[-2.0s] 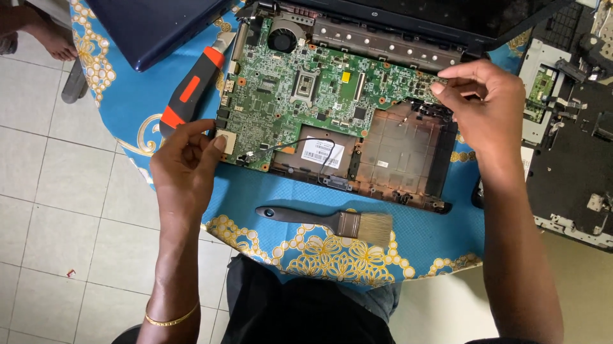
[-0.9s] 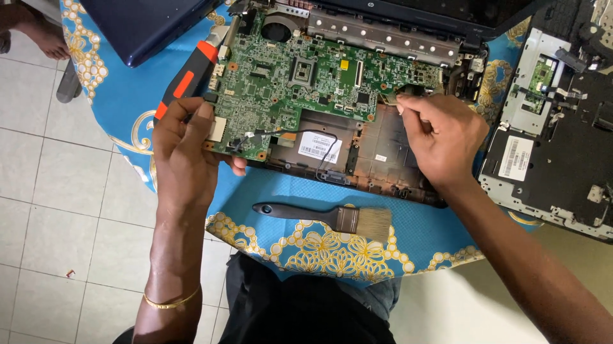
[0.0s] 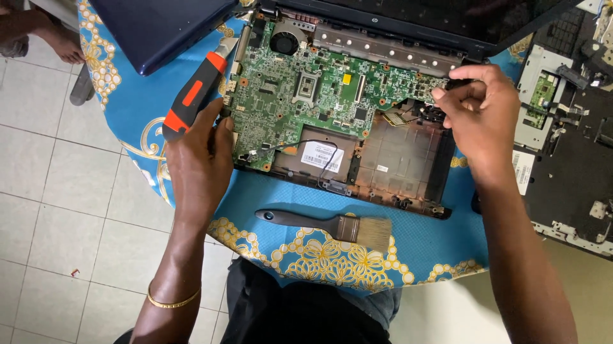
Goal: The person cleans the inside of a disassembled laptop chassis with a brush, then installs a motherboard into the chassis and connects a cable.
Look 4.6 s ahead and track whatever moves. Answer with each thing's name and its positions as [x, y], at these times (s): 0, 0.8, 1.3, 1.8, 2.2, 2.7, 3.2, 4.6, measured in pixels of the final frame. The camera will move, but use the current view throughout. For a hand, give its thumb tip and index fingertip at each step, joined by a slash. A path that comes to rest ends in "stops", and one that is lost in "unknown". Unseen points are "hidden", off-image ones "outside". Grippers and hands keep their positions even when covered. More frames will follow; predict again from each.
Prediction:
left hand: [227, 124]/[222, 105] [223, 120]/[220, 100] [223, 121]/[225, 101] [232, 120]/[222, 104] [233, 114]/[230, 97] [253, 61]/[248, 36] [267, 46]/[251, 23] [204, 90]/[211, 98]

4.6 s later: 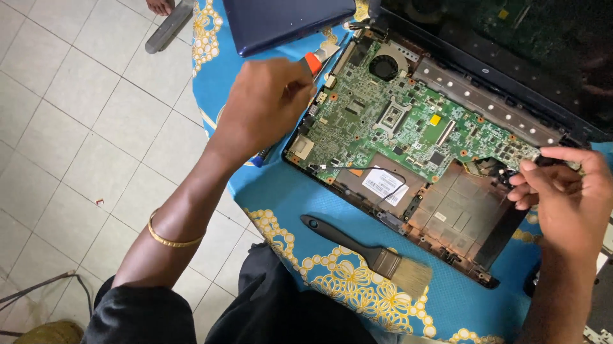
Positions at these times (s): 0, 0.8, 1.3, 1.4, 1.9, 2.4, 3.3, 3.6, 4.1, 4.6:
left hand: [300, 90]/[303, 99] [339, 87]/[319, 86] [333, 79]/[314, 86] [334, 77]/[315, 85] [338, 75]/[322, 81] [338, 76]/[325, 81] [372, 68]/[376, 43] [364, 46]/[365, 37] [357, 52]/[370, 33] [382, 118]/[398, 85]
right hand: [525, 161]/[543, 151] [529, 166]/[544, 151] [526, 166]/[536, 153] [526, 165]/[539, 150] [525, 168]/[540, 156] [527, 165]/[542, 153] [526, 161]/[543, 150] [525, 164]/[543, 151] [524, 166]/[544, 158] [434, 153]/[449, 121]

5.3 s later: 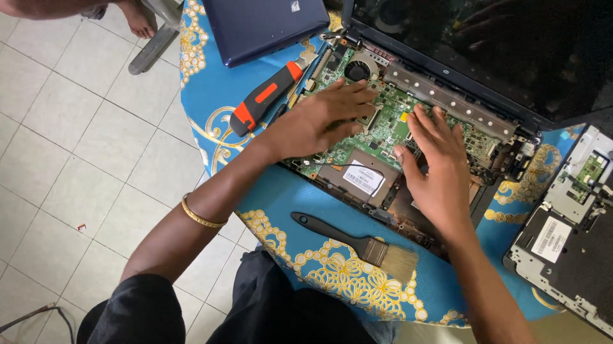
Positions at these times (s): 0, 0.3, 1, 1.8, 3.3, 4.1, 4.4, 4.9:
black display cable connector: [333, 37] [333, 37] [333, 37] [336, 43] [337, 55] stops
left hand: [360, 129]/[376, 104] [273, 161]/[287, 166] [300, 80]/[306, 93] [335, 48]/[330, 39] [331, 55]/[324, 53] [335, 68]/[328, 62] [338, 67]/[329, 60] [319, 63]/[325, 64]
right hand: [399, 149]/[408, 117] [416, 238]/[405, 209] unknown

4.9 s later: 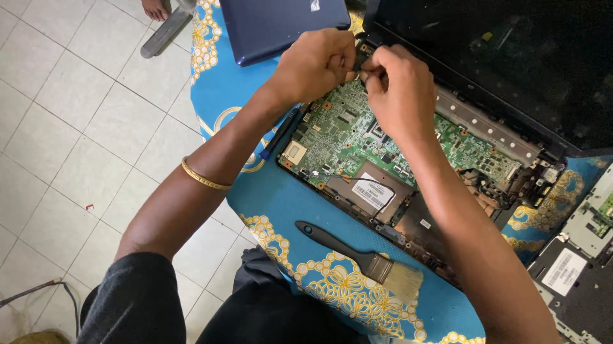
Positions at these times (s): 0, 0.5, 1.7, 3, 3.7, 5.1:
black laptop palm rest cover: [586, 272] [586, 272] outside outside outside outside
left hand: [338, 70]/[344, 71] [302, 110]/[296, 116] [269, 181]/[268, 181] [426, 272]/[422, 269] [390, 252]/[387, 247] outside
right hand: [369, 74]/[368, 77] [428, 144]/[420, 130] outside outside outside [605, 166]/[600, 163]

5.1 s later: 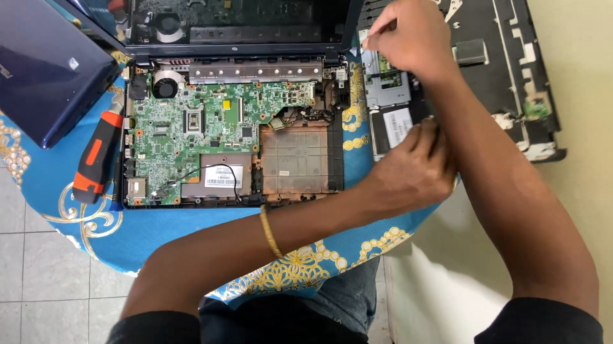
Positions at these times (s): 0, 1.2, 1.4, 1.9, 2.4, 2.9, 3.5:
short black cable with connector: hidden [322, 173] [293, 219] [278, 236] [259, 231] [251, 223] [242, 223]
left hand: [444, 154]/[449, 137] [294, 189]/[301, 161] [275, 233]/[280, 216] [252, 249]/[262, 243] [238, 240]/[249, 231] [229, 235]/[239, 227] [223, 234]/[232, 225]
right hand: [370, 41]/[366, 41] [348, 158]/[334, 158] [307, 231]/[300, 212] [279, 243]/[279, 232] [285, 139]/[284, 127] [275, 126]/[274, 116] [281, 126]/[277, 114]

